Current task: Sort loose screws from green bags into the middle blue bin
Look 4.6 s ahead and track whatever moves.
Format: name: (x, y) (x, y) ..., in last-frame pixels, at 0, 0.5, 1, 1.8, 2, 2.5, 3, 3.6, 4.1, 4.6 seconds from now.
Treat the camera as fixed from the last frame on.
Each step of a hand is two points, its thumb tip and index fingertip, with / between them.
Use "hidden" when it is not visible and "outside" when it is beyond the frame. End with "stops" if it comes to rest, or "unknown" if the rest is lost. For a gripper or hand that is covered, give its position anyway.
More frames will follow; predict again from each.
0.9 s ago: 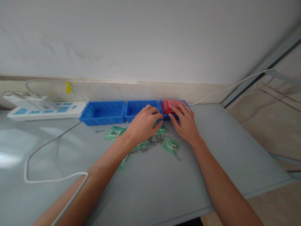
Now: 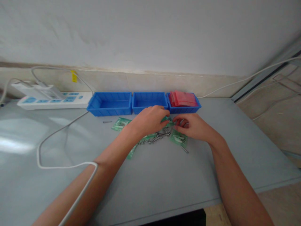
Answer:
small green bag of screws: (179, 139) (175, 138) (161, 121) (125, 100) (120, 99) (116, 105) (116, 105) (116, 105) hidden hidden
small green bag of screws: hidden hidden hidden hidden hidden (163, 121) (160, 120) (150, 118) (117, 101) (115, 104)
left hand: (167, 121)/(168, 118) (162, 119)/(162, 118) (157, 128)/(156, 129) (123, 108)/(122, 105) (114, 107)/(119, 104) (143, 130)/(147, 127) (142, 127)/(147, 122) (151, 128)/(148, 134) (119, 103)/(123, 106) (135, 116)/(138, 116)
right hand: (176, 128)/(173, 126) (174, 131)/(171, 123) (168, 117)/(169, 108) (159, 120)/(158, 115) (158, 124)/(157, 120) (173, 129)/(162, 118) (167, 119)/(162, 114) (155, 122)/(158, 120) (154, 130)/(151, 118) (157, 128)/(149, 121)

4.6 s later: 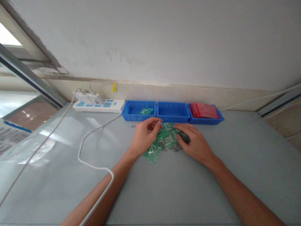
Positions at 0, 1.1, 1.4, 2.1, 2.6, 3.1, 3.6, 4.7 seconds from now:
small green bag of screws: (169, 128) (177, 129) (152, 110) (147, 111) (147, 111) (147, 111) hidden hidden
small green bag of screws: (169, 143) (169, 143) (169, 143) (167, 139) (175, 133) (172, 134) (148, 110) (145, 111)
left hand: (162, 123)/(163, 123) (178, 134)/(173, 136) (154, 113)/(152, 116) (162, 124)/(164, 125) (176, 136)/(174, 126) (176, 137)/(170, 136) (150, 111)/(149, 114) (149, 122)/(152, 122)
right hand: (179, 136)/(173, 128) (181, 131)/(184, 121) (173, 138)/(170, 132) (172, 137)/(169, 133) (179, 133)/(183, 124) (176, 135)/(177, 133) (178, 129)/(177, 127) (162, 156)/(146, 151)

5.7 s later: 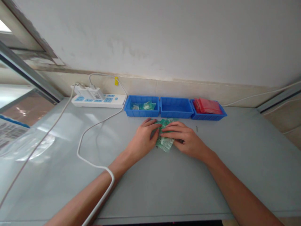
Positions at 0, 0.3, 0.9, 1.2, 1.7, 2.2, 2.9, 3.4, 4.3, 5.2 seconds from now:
small green bag of screws: (165, 143) (168, 129) (173, 121) (171, 120) (153, 107) (142, 104) (143, 106) (143, 106) (143, 106) hidden
small green bag of screws: hidden hidden (161, 130) (161, 130) (161, 130) (160, 131) (160, 130) (169, 126) (171, 130) (140, 105)
left hand: (158, 130)/(163, 126) (157, 122)/(162, 122) (154, 127)/(159, 125) (157, 120)/(159, 124) (154, 114)/(150, 116) (143, 107)/(138, 102) (155, 125)/(158, 122) (156, 120)/(152, 130) (171, 135)/(169, 130) (141, 106)/(139, 103)
right hand: (170, 137)/(159, 137) (172, 134)/(166, 131) (176, 122)/(178, 122) (173, 123)/(174, 122) (171, 126)/(168, 123) (166, 136)/(160, 127) (166, 132)/(161, 132) (178, 127)/(180, 127) (173, 123)/(176, 122) (171, 125)/(171, 124)

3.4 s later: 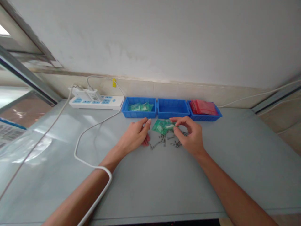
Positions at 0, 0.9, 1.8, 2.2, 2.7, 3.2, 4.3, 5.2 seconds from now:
small green bag of screws: (166, 127) (167, 131) (137, 107) (134, 106) (134, 106) (134, 106) (134, 106) hidden
small green bag of screws: hidden (160, 123) (159, 127) (161, 127) (163, 128) (163, 127) (167, 120) (140, 98)
left hand: (153, 121)/(149, 131) (167, 135)/(165, 131) (138, 107)/(136, 104) (149, 136)/(161, 126) (160, 136)/(164, 125) (161, 132)/(165, 124) (165, 126)/(162, 120) (136, 103)/(140, 103)
right hand: (174, 128)/(176, 128) (169, 124)/(172, 123) (168, 126)/(168, 125) (169, 126)/(167, 126) (169, 126)/(168, 125) (169, 126)/(168, 125) (170, 124)/(175, 125) (169, 127)/(168, 123)

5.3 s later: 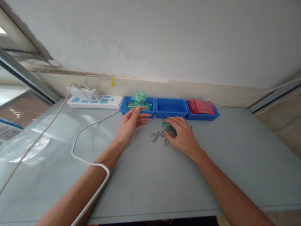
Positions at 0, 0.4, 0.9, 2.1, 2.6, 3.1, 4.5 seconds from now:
small green bag of screws: (167, 126) (166, 126) (164, 119) (133, 106) hidden hidden hidden
pile of loose metal screws: (171, 134) (171, 134) (171, 134) (171, 134) (171, 134) (171, 134) (183, 131)
left hand: (142, 105)/(146, 108) (157, 117)/(158, 122) (159, 124)/(160, 119) (143, 111)/(142, 112) (149, 107)/(146, 102) (150, 108)/(145, 102) (179, 149)/(181, 128)
right hand: (166, 131)/(163, 123) (169, 129)/(161, 125) (169, 123)/(170, 118) (171, 118)/(169, 122) (173, 117)/(169, 122) (172, 118)/(168, 122) (194, 134)/(192, 129)

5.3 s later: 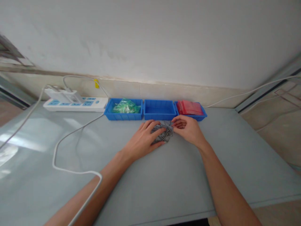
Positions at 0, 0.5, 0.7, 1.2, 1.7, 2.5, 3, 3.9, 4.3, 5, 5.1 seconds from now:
single metal screw: hidden hidden hidden hidden hidden (167, 133) (164, 132) (176, 116) hidden hidden hidden
left hand: (164, 142)/(166, 131) (165, 143)/(167, 132) (165, 143)/(167, 132) (166, 144)/(167, 133) (167, 141)/(169, 132) (164, 135)/(162, 135) (162, 134)/(161, 134) (158, 132)/(158, 131) (160, 134)/(161, 129) stops
right hand: (173, 129)/(171, 124) (172, 135)/(168, 128) (175, 134)/(171, 126) (176, 137)/(171, 131) (173, 137)/(173, 133) (168, 136)/(166, 134) (165, 135)/(164, 133) (179, 119)/(176, 116) (174, 131)/(171, 127) (173, 126)/(170, 122) (172, 124)/(172, 121)

